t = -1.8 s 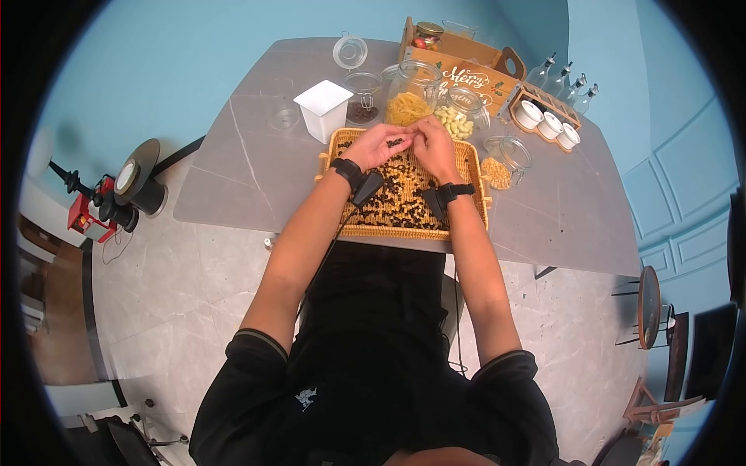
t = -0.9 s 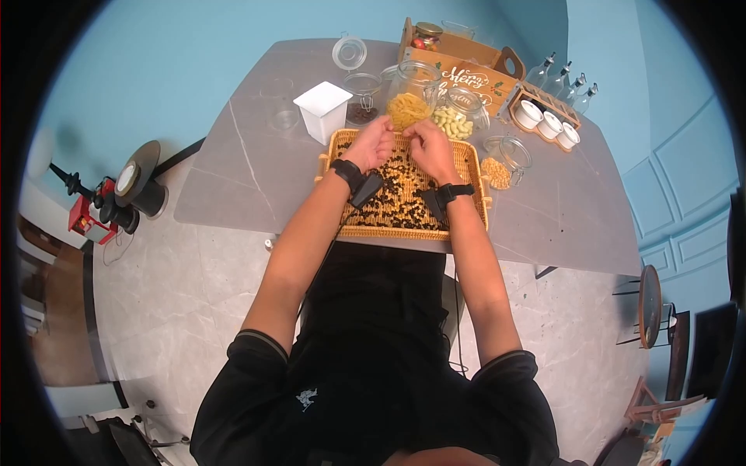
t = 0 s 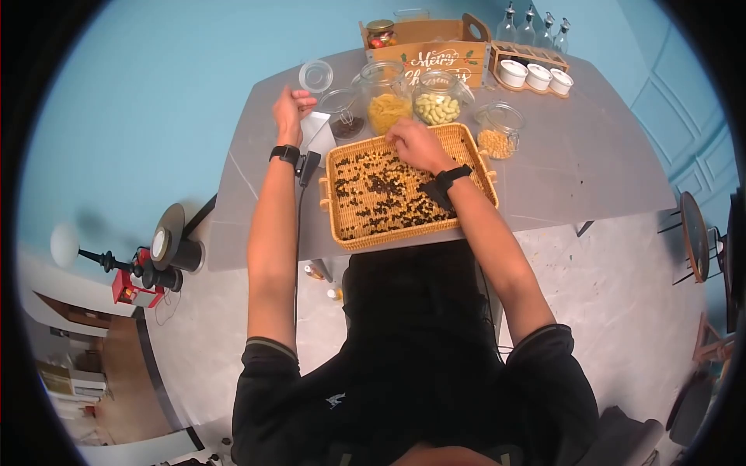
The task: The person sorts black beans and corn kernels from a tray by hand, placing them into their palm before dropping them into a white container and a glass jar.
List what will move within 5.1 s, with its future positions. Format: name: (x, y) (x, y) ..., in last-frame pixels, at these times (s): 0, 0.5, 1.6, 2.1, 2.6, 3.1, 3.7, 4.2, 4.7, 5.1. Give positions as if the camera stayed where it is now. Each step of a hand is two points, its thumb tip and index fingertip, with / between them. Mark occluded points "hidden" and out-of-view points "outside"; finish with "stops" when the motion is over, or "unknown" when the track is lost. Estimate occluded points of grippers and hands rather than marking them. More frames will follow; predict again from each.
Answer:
left hand: (287, 89)/(307, 93) (292, 85)/(303, 84) (361, 127)/(373, 132) (367, 129)/(382, 134) (383, 132)/(394, 132) (380, 133)/(397, 129) (372, 129)/(394, 129) (367, 121)/(395, 129) stops
right hand: (400, 139)/(392, 139) (398, 142)/(392, 141) (399, 183)/(391, 175) (392, 146)/(390, 141) (393, 133)/(384, 133) (395, 134)/(384, 133) (399, 142)/(388, 143) (398, 149)/(388, 150) (400, 149)/(389, 148) (407, 132)/(395, 132)

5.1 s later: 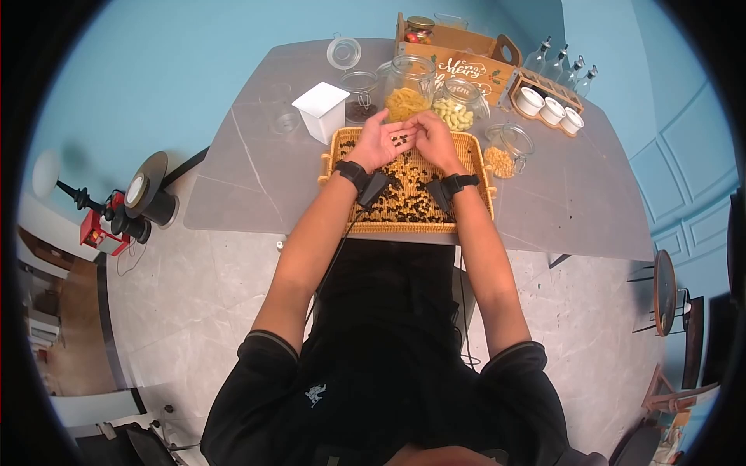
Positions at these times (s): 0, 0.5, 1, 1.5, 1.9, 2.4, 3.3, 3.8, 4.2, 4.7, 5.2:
right hand: (423, 130)/(411, 126) (414, 138)/(398, 133) (404, 144)/(397, 136) (410, 127)/(411, 127) (407, 134)/(403, 130) (409, 129)/(409, 126) (401, 141)/(398, 138) (453, 113)/(453, 108) (520, 132)/(516, 127) (407, 135)/(398, 130) (406, 139)/(405, 135)

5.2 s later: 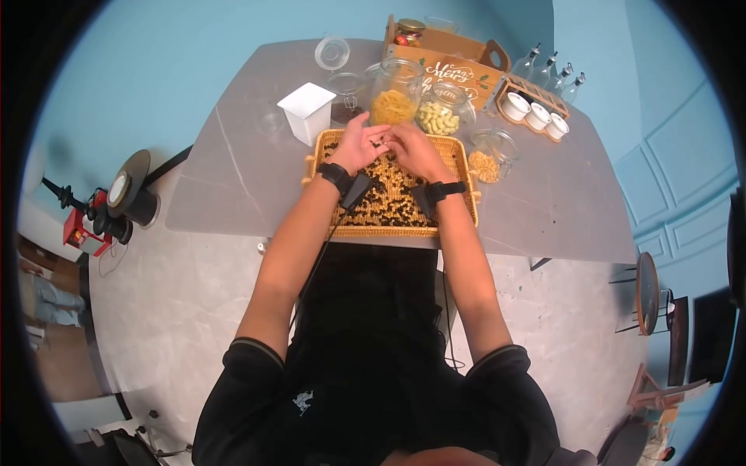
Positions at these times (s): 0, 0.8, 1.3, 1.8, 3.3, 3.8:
left hand: (367, 112)/(388, 128) (363, 111)/(387, 119) (366, 114)/(389, 116) (365, 110)/(374, 121) stops
right hand: (392, 142)/(391, 139) (399, 160)/(400, 157) (400, 161)/(399, 156) (399, 161)/(397, 157) (385, 165)/(378, 165) (393, 136)/(390, 134)

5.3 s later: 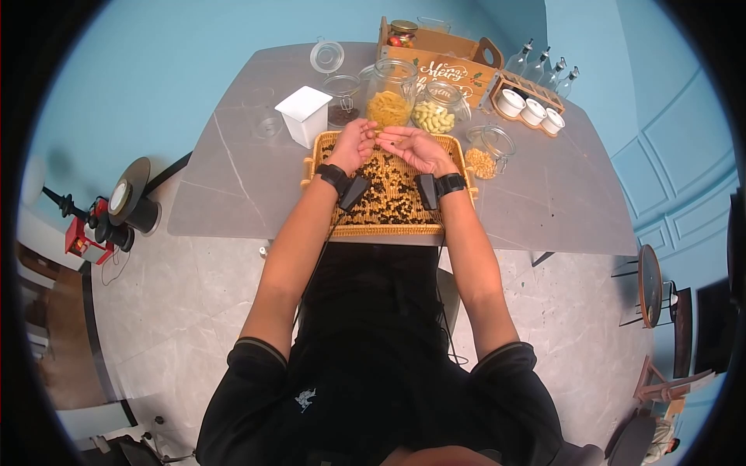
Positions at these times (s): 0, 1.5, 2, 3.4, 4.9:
left hand: (366, 120)/(374, 125) (383, 127)/(402, 134) (379, 128)/(389, 135) (312, 57)/(332, 76) (356, 103)/(368, 118)
right hand: (395, 144)/(385, 131) (400, 123)/(391, 111) (419, 126)/(413, 127) (407, 125)/(399, 128) (389, 179)/(384, 169)

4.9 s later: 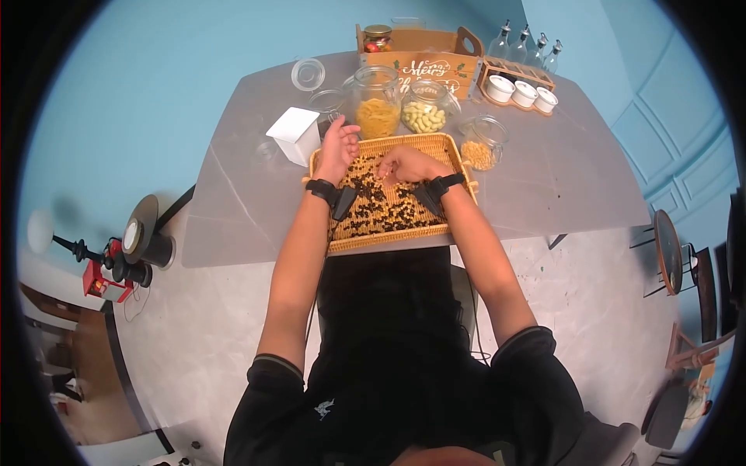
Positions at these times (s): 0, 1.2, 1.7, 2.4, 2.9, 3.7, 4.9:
handful of corn kernels and black beans: (384, 178) (376, 155) (373, 156) stops
left hand: (342, 117)/(357, 129) (364, 135)/(384, 141) (365, 135)/(382, 141) (366, 139)/(380, 145) (367, 139)/(379, 139) (355, 132)/(377, 138) (361, 134)/(380, 141)
right hand: (388, 185)/(382, 177) (390, 147)/(374, 137) (385, 148)/(375, 137) (382, 159)/(377, 154) (376, 140)/(374, 136) (377, 145)/(368, 141) (381, 145)/(388, 143)

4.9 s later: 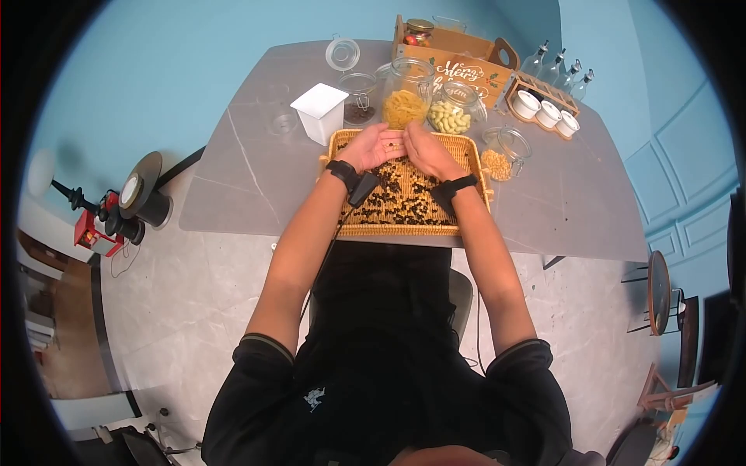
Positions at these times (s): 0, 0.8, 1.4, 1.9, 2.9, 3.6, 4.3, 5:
left hand: (387, 123)/(405, 134) (386, 124)/(403, 133) (387, 124)/(405, 134) (396, 126)/(406, 134) (401, 130)/(398, 136) (388, 125)/(400, 130) stops
right hand: (407, 137)/(413, 137) (401, 148)/(398, 145) (398, 152)/(395, 146) (411, 130)/(411, 128) (404, 138)/(404, 130) (411, 128)/(411, 132) stops

